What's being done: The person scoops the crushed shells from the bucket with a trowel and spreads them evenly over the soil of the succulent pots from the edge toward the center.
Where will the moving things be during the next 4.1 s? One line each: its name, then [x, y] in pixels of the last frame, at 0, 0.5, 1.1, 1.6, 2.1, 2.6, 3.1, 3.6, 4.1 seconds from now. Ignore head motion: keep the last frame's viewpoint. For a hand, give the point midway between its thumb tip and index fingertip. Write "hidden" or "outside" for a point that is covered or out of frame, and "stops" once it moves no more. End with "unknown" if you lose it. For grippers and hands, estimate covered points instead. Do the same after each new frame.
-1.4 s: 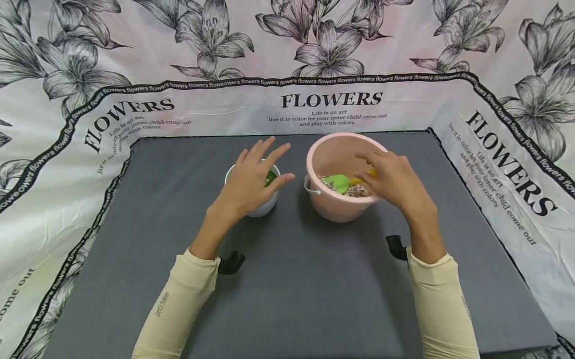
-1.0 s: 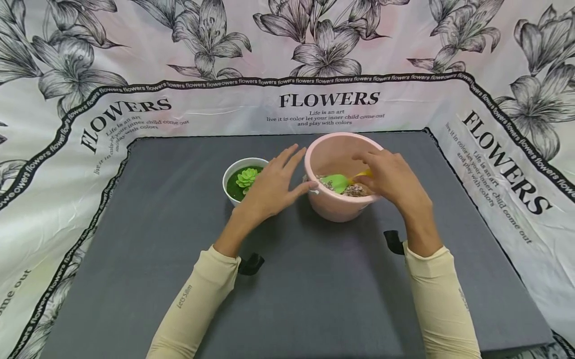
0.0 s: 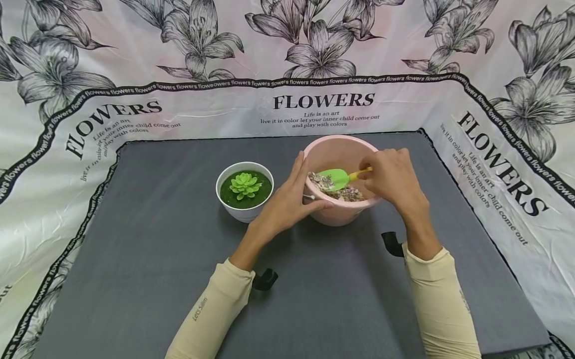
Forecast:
green trowel with yellow handle: [348, 178] [358, 172] [370, 163] [374, 159] [361, 157] [334, 158] [302, 165] [280, 170] [258, 177]
left hand: [324, 178] [323, 177] [322, 177] [321, 178] [310, 172] [278, 171] [246, 177] [234, 186] [231, 189]
right hand: [361, 174] [373, 169] [390, 160] [394, 155] [382, 152] [355, 152] [317, 162] [297, 165] [273, 172]

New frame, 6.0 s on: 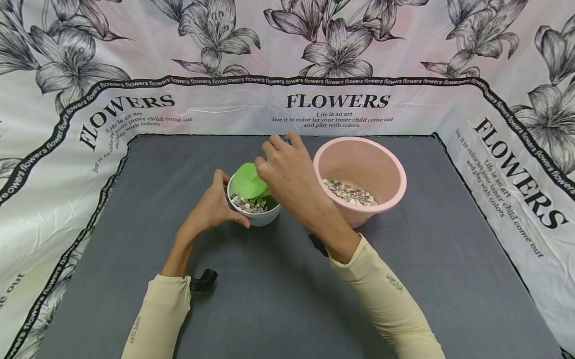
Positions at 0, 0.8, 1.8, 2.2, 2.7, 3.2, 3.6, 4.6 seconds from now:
green trowel with yellow handle: [258, 178] [281, 172] [351, 173] [368, 172] [387, 172] [381, 171] [368, 178] [356, 186]
left hand: [247, 201] [247, 196] [297, 176] [310, 177] [324, 180] [337, 181] [338, 183] [339, 185]
right hand: [274, 163] [302, 164] [373, 171] [390, 171] [407, 170] [395, 169] [380, 179] [370, 179]

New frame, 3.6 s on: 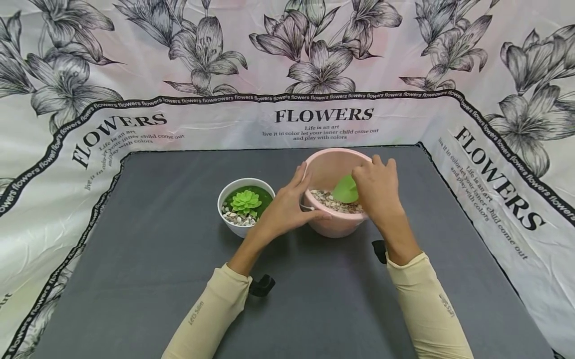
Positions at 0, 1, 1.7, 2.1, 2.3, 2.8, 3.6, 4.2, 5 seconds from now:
green trowel with yellow handle: [353, 185] [342, 194] [354, 189] [362, 188] [367, 187] [373, 185] [363, 185] [344, 184] [319, 183]
left hand: [324, 191] [325, 193] [325, 194] [325, 193] [325, 194] [324, 194] [304, 186] [291, 185] [266, 187]
right hand: [364, 186] [355, 187] [373, 182] [383, 182] [389, 183] [397, 181] [387, 180] [367, 178] [341, 177]

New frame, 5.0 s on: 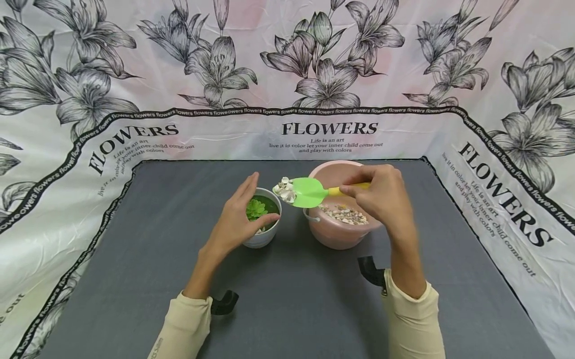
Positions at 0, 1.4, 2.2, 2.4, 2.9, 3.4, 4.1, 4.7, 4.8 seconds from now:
green trowel with yellow handle: [325, 192] [270, 202] [258, 200] [256, 198] [256, 195] [285, 185] [338, 189] [364, 192] [369, 193]
left hand: [273, 195] [250, 218] [253, 220] [249, 222] [249, 220] [246, 224] [265, 203] [294, 198] [300, 199]
right hand: [346, 187] [286, 198] [272, 194] [271, 193] [273, 187] [304, 181] [361, 185] [387, 188] [392, 190]

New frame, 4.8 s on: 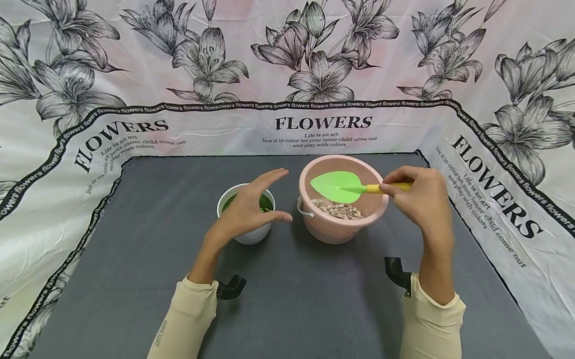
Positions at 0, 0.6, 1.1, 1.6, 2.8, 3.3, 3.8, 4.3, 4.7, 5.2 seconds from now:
green trowel with yellow handle: [363, 188] [371, 185] [355, 191] [356, 196] [341, 199] [343, 200] [351, 194] [366, 186] [364, 184] [353, 183]
left hand: [294, 195] [321, 195] [325, 196] [325, 197] unknown
right hand: [386, 186] [382, 182] [370, 185] [369, 195] [354, 193] [360, 188] [375, 183] [393, 178] [392, 175] [381, 174]

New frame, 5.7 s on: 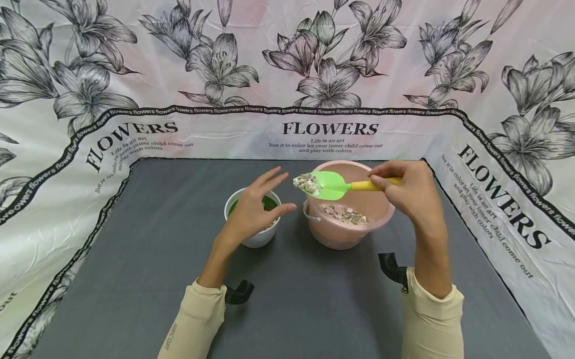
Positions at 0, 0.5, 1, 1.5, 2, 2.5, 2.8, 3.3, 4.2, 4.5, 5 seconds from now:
green trowel with yellow handle: [346, 186] [328, 188] [322, 187] [307, 189] [292, 193] [273, 199] [263, 201] [253, 198] [268, 189] [285, 188] [329, 179]
left hand: [295, 191] [282, 191] [273, 192] [264, 196] [251, 199] [247, 208] [248, 213] [247, 217] [245, 219] [245, 220] [246, 214]
right hand: [374, 177] [353, 176] [346, 175] [331, 177] [316, 181] [291, 190] [280, 198] [272, 192] [291, 186] [307, 178] [354, 172]

